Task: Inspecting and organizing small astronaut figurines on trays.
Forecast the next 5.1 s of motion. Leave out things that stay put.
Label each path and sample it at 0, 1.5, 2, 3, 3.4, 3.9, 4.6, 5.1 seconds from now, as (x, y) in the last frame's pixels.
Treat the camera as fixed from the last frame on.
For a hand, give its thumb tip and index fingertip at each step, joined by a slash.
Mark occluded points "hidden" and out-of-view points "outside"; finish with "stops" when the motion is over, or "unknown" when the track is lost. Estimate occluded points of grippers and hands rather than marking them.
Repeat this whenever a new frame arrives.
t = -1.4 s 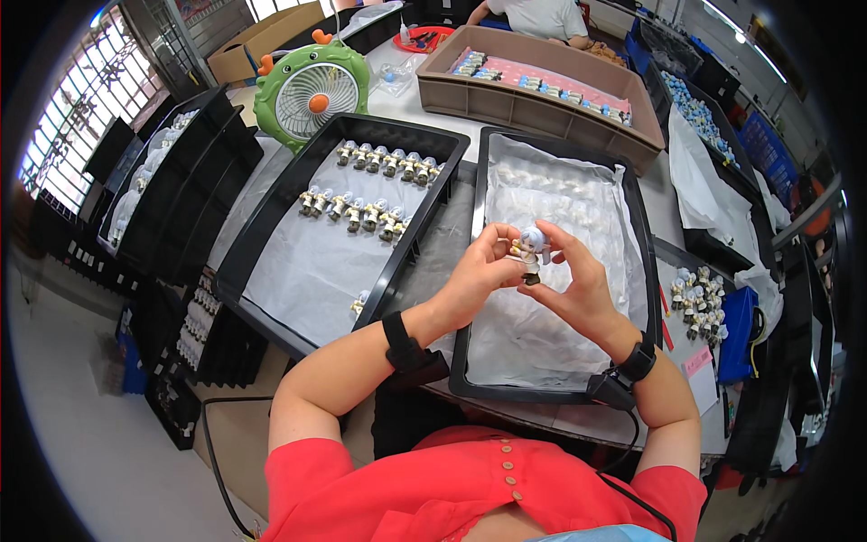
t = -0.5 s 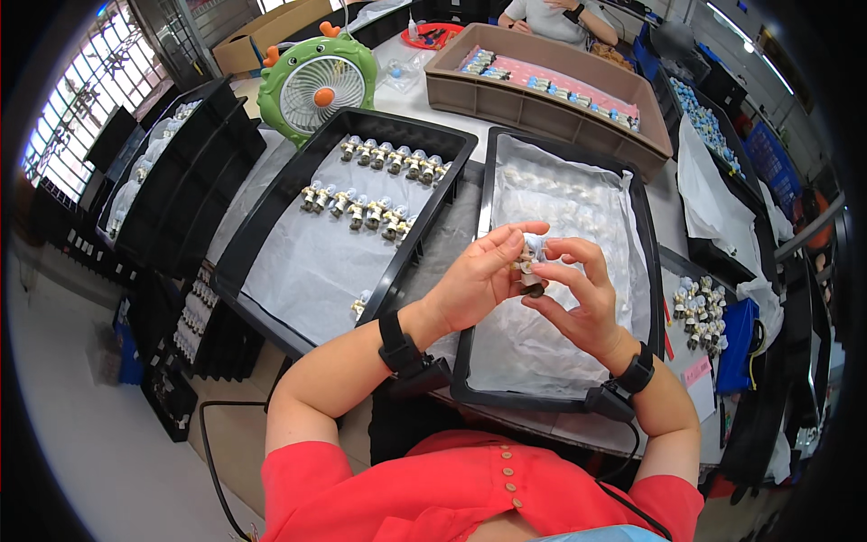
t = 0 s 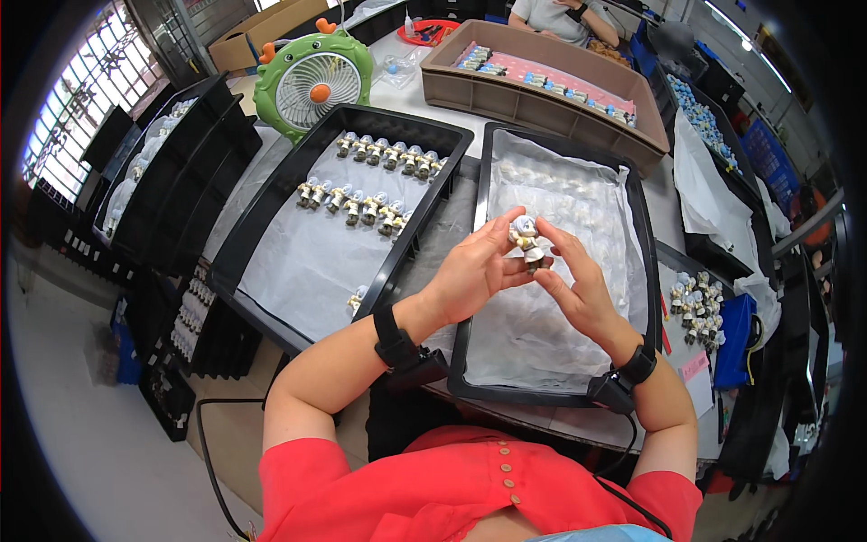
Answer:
white and gold astronaut figurine: (528, 241) (345, 289) (340, 298) (345, 297) (345, 301) (346, 294) (347, 283) (347, 283)
left hand: (501, 216)/(527, 209) (354, 297)/(365, 263) (368, 311)/(369, 265) (371, 297)/(373, 279) (374, 307)/(367, 263) (381, 296)/(371, 259) (403, 258)/(408, 252) (371, 252)/(365, 244)
right hand: (533, 282)/(542, 224) (560, 249)/(554, 241) (558, 253)/(553, 246) unknown

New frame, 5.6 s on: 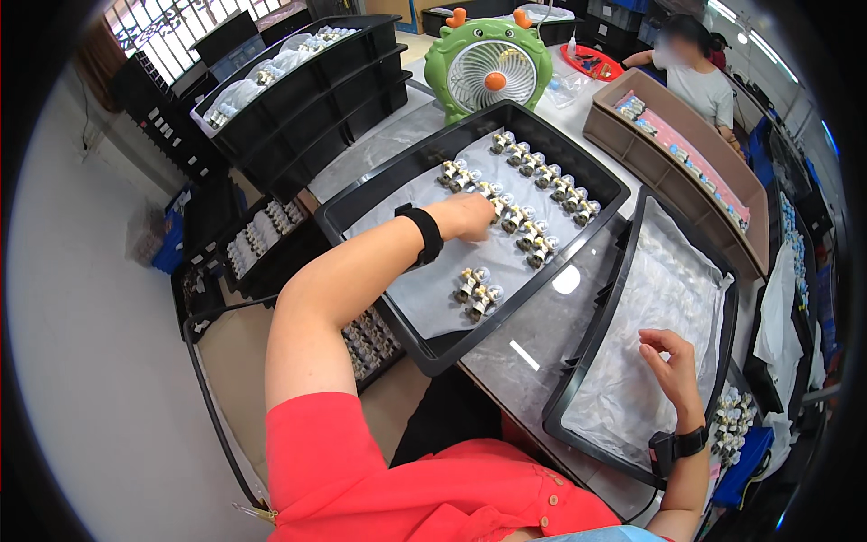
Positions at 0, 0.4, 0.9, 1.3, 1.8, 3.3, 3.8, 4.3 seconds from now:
left hand: (476, 236)/(472, 226) (450, 208)/(447, 203) (443, 205)/(439, 196) (500, 203)/(505, 189) (605, 372)/(627, 346) (612, 368)/(619, 354) (615, 369)/(621, 355) (623, 366)/(629, 354)
right hand: (645, 348)/(644, 334) (644, 349)/(644, 335) (636, 350)/(635, 337) (628, 353)/(628, 336) (610, 361)/(613, 331) (584, 414)/(579, 383) (578, 415)/(575, 384) (587, 402)/(586, 393)

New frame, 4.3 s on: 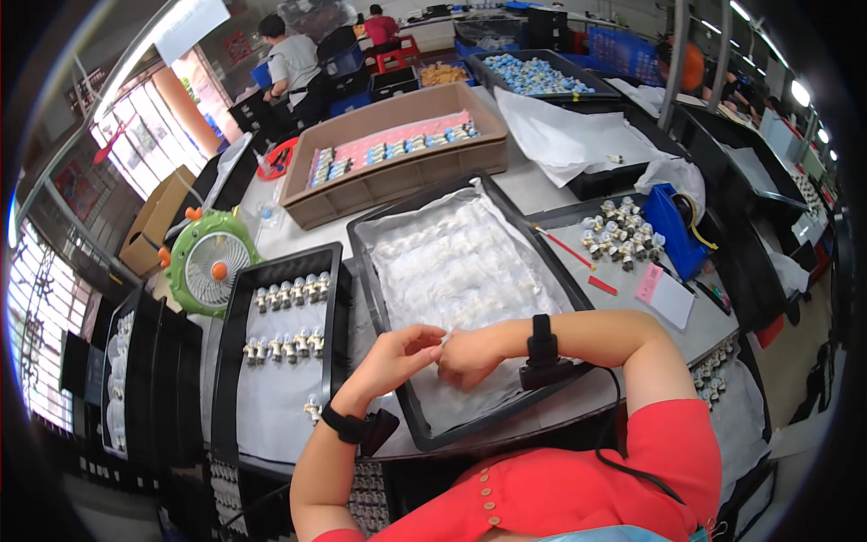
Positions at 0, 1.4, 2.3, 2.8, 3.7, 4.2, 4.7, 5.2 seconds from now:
white tissue sheet: (463, 291) (464, 314) (462, 303) (469, 278) (466, 273) (638, 122) (680, 162) (669, 173)
left hand: (439, 351)/(442, 335) (406, 310)/(411, 302) (405, 311)/(409, 305) (438, 350)/(421, 302) (444, 347)/(447, 317) (443, 342)/(448, 322) (450, 341)/(455, 331) (421, 308)/(427, 298)
right hand: (469, 387)/(465, 382) (472, 372)/(459, 367) (456, 374)/(452, 370) (435, 314)/(431, 309) (464, 264)/(439, 255) (677, 156)/(673, 130) (669, 185)/(682, 182) (481, 349)/(459, 333)

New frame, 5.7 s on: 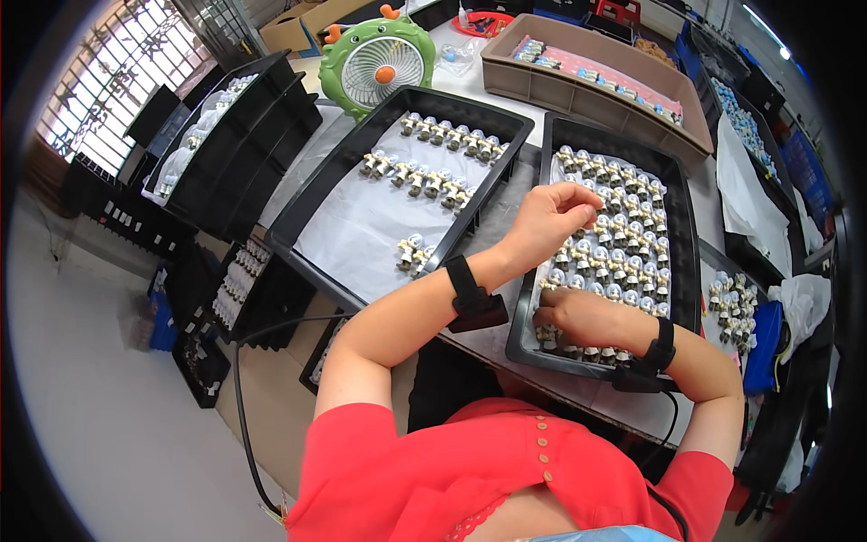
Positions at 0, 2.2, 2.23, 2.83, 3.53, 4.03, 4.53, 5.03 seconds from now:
white and gold astronaut figurine: (547, 332) (584, 225) (584, 225) (582, 226) (579, 225) (586, 233) stops
left hand: (592, 212)/(599, 207) (587, 243)/(582, 198) (588, 244)/(580, 197) (594, 267)/(575, 194) (572, 221)/(577, 204) (583, 227)/(598, 214) (584, 224)/(601, 217) (578, 217)/(599, 225)
right hand: (563, 338)/(545, 325) (586, 259)/(594, 200) (586, 257)/(595, 199) (589, 260)/(587, 204) (588, 259)/(601, 203) (583, 263)/(601, 202) (582, 265)/(595, 203) (583, 271)/(589, 208)

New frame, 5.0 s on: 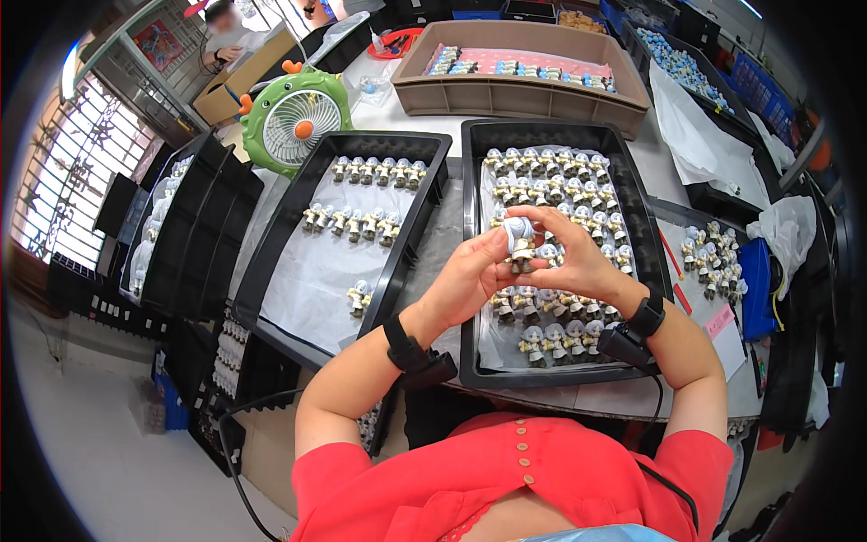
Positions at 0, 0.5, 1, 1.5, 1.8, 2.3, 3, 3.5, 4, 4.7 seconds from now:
white and gold astronaut figurine: (519, 243) (506, 231) (526, 260) (371, 245) (335, 283) (338, 289) (341, 295) (346, 295) (343, 286) (343, 286)
left hand: (500, 229)/(531, 227) (513, 247)/(518, 210) (535, 282)/(539, 240) (393, 255)/(379, 231) (350, 280)/(335, 263) (349, 289)/(343, 265) (355, 297)/(351, 258) (360, 287)/(353, 257) (520, 243)/(525, 223) (513, 251)/(521, 237)
right hand: (524, 280)/(513, 214) (524, 285)/(517, 202) (542, 234)/(527, 219) (542, 229)/(533, 222) (536, 240)/(531, 235) (538, 246)/(535, 240) (533, 258)/(528, 249) (531, 266)/(527, 253) (539, 257)/(535, 245) (532, 310)/(520, 287)

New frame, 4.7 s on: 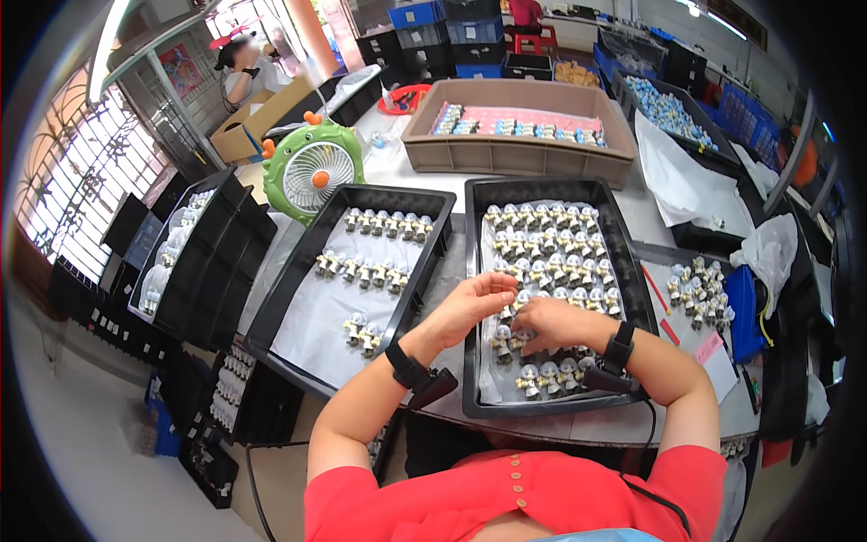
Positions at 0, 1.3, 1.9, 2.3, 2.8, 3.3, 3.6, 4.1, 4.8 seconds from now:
white and gold astronaut figurine: (522, 339) (520, 284) (522, 281) (520, 286) (522, 285) (523, 282) (518, 279) (511, 286) (508, 294)
left hand: (510, 296)/(517, 284) (517, 293)/(518, 280) (523, 298)/(518, 262) (524, 303)/(516, 266) (530, 314)/(517, 265) (527, 316)/(517, 263) (520, 310)/(512, 261) (512, 290)/(513, 265) (496, 276)/(519, 277)
right hand: (528, 351)/(517, 331) (528, 281)/(525, 270) (539, 262)/(526, 263) (533, 266)/(520, 270) (530, 272)/(514, 270) (534, 267)/(516, 265) (532, 271)/(523, 261) (528, 288)/(517, 269) (525, 301)/(514, 272)

